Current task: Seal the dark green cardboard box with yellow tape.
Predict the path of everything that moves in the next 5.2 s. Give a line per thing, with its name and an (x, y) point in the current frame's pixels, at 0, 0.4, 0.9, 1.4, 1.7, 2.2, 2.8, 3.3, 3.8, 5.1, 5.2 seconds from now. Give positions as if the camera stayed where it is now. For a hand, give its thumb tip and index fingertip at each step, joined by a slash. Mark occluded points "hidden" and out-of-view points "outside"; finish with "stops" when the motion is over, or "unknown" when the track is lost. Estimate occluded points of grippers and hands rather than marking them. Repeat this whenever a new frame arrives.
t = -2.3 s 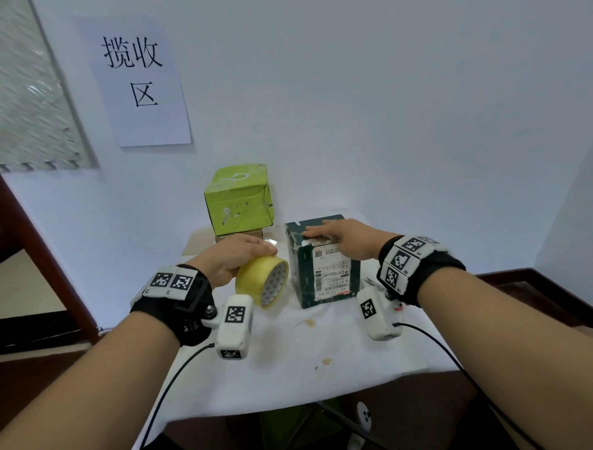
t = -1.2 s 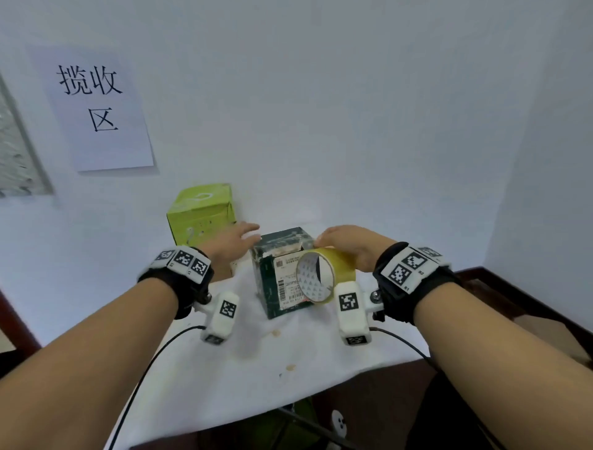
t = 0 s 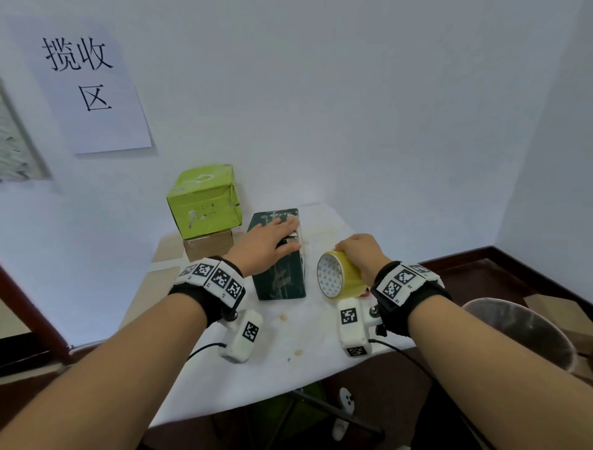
dark green cardboard box: (277, 255) (278, 255) (278, 255) (279, 255) (279, 255) (279, 254) (270, 270) (270, 258) (277, 244) (284, 267) (285, 269)
roll of yellow tape: (341, 276) (338, 275) (332, 279) (332, 285) (333, 285) (334, 286) (266, 243) (159, 301) (189, 311) (187, 297) (187, 297)
left hand: (298, 244)/(297, 218) (302, 241)/(299, 216) (291, 243)/(297, 225) (298, 236)/(298, 230) (295, 245)/(295, 232) (297, 235)/(300, 227) (265, 213)/(266, 209) (177, 270)/(187, 272) (218, 288)/(220, 272) (304, 279)/(303, 272) (307, 276)/(302, 274)
right hand: (335, 247)/(338, 251) (332, 246)/(335, 249) (327, 251)/(330, 253) (326, 258)/(328, 259) (328, 256)/(330, 260) (328, 253)/(332, 259) (267, 196)/(262, 203) (241, 230)/(258, 215) (269, 218)/(290, 210) (307, 251)/(316, 256) (308, 253)/(317, 257)

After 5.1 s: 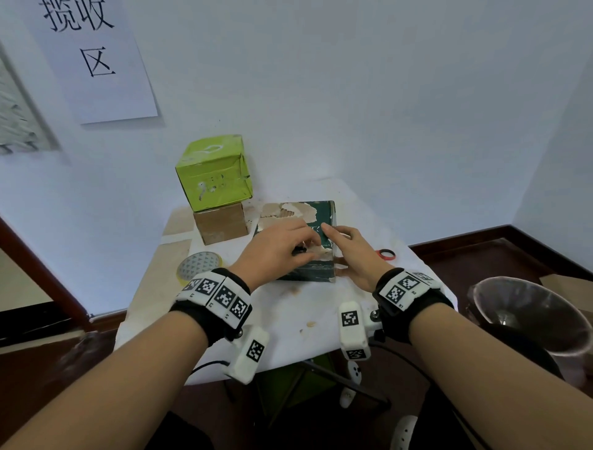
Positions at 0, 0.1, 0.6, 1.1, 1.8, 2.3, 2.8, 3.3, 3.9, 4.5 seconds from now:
red-handled scissors: (382, 254) (382, 254) (382, 254) (382, 254) (370, 256) (370, 247) (358, 208) (346, 213) (332, 212) (325, 215)
left hand: (318, 252)/(316, 245) (321, 250)/(316, 248) (306, 250)/(312, 244) (307, 253)/(312, 246) (312, 251)/(307, 214) stops
right hand: (321, 225)/(330, 230) (322, 226)/(330, 231) (324, 228)/(331, 231) (324, 228)/(332, 229) (370, 243)/(369, 235) (368, 254)/(382, 258) (364, 211)/(365, 203) (352, 194)/(350, 199) (327, 193)/(322, 200) (318, 194)/(312, 198)

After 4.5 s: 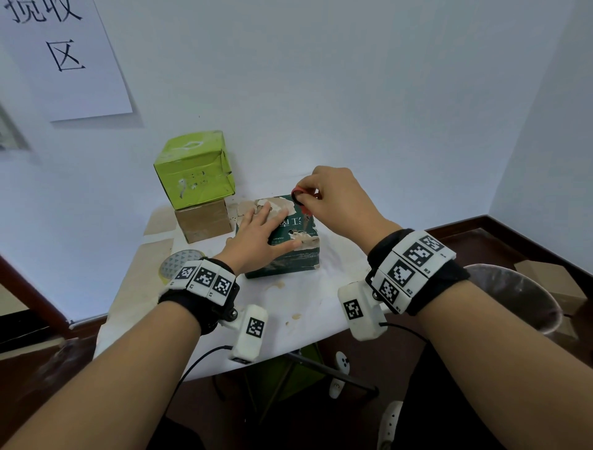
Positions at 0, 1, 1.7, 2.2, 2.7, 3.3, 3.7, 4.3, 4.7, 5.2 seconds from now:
red-handled scissors: (305, 206) (310, 214) (323, 222) (324, 220) (326, 220) (347, 237) (350, 248) stops
left hand: (297, 242)/(286, 207) (297, 242)/(286, 207) (298, 242)/(286, 207) (298, 237)/(297, 221) (298, 241)/(295, 226) (297, 230)/(296, 228) (300, 228)/(300, 227) (304, 226)/(303, 226) (281, 231)/(280, 220) (278, 242)/(278, 220)
right hand: (299, 187)/(293, 191) (310, 196)/(307, 204) (330, 212)/(326, 211) (334, 211)/(330, 206) (335, 208)/(330, 208) (346, 237)/(345, 236) (310, 208)/(318, 201) (303, 219)/(313, 203) (306, 219)/(313, 203) (292, 226)/(303, 207)

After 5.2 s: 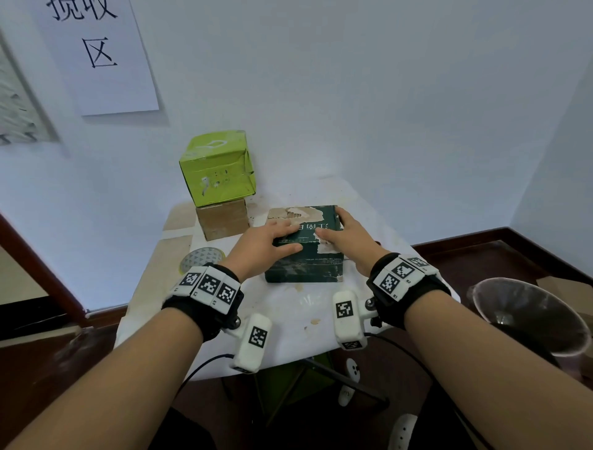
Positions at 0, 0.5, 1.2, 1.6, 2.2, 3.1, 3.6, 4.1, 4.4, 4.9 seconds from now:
roll of yellow tape: (201, 264) (201, 264) (205, 219) (260, 164) (334, 171) (337, 184) (337, 190) (349, 216) (354, 244) (341, 264)
left hand: (299, 245)/(299, 222) (296, 252)/(300, 224) (206, 237)/(212, 230) (260, 192)/(263, 186) (306, 143)/(301, 129) (330, 146)/(329, 147) (330, 146)/(331, 147) (338, 162)/(338, 163) (334, 176)/(334, 176) (325, 201)/(325, 201)
right hand: (313, 229)/(325, 210) (316, 228)/(325, 209) (318, 175)/(304, 171) (290, 163)/(265, 135) (334, 134)/(328, 133) (331, 149)/(348, 115) (334, 149)/(344, 146) (336, 174)/(345, 188) (331, 195)/(355, 217) (333, 228)/(334, 234)

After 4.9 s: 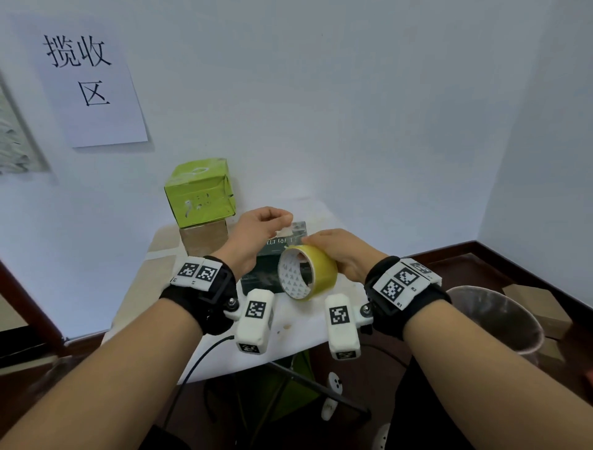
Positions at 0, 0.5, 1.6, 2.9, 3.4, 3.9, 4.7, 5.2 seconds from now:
roll of yellow tape: (307, 271) (316, 280) (328, 270) (316, 260) (321, 277) (316, 270) (317, 273) (316, 275)
left hand: (291, 217)/(291, 217) (263, 224)/(263, 226) (287, 251)/(290, 228) (293, 218)/(290, 227) (291, 217)/(286, 225) (286, 221)/(282, 229) stops
right hand: (299, 239)/(301, 246) (301, 248)/(303, 252) (320, 239)/(319, 248) (310, 233)/(310, 240) (305, 245)/(310, 257) (307, 243)/(308, 251) (308, 246)/(310, 253) (305, 247)/(308, 257)

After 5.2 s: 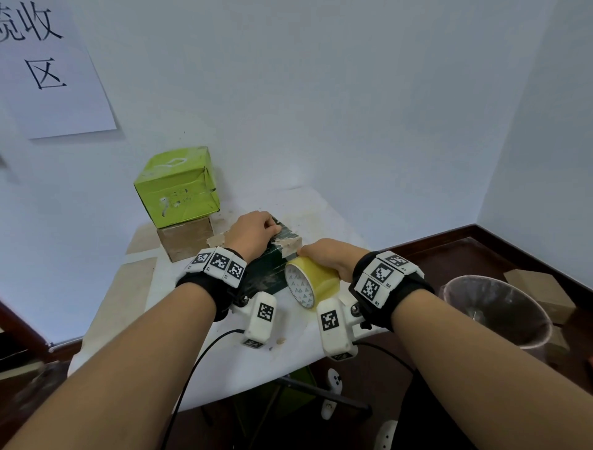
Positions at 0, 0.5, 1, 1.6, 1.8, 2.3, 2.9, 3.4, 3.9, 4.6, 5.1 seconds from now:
left hand: (278, 222)/(273, 230) (280, 225)/(273, 230) (278, 227)/(267, 225) (272, 232)/(289, 230) (271, 232)/(286, 228) (267, 238)/(282, 230) (276, 256)/(281, 229) (271, 258)/(279, 239) (271, 258)/(281, 239) (284, 243)/(290, 231) (283, 242)/(290, 232)
right hand: (297, 250)/(302, 260) (298, 248)/(304, 260) (299, 249)/(305, 260) (296, 251)/(303, 264) (296, 251)/(303, 263) (297, 250)/(305, 265) (298, 256)/(301, 265) (296, 257)/(298, 266) (296, 258)/(297, 267) (300, 262)/(295, 271) (304, 263)/(300, 273)

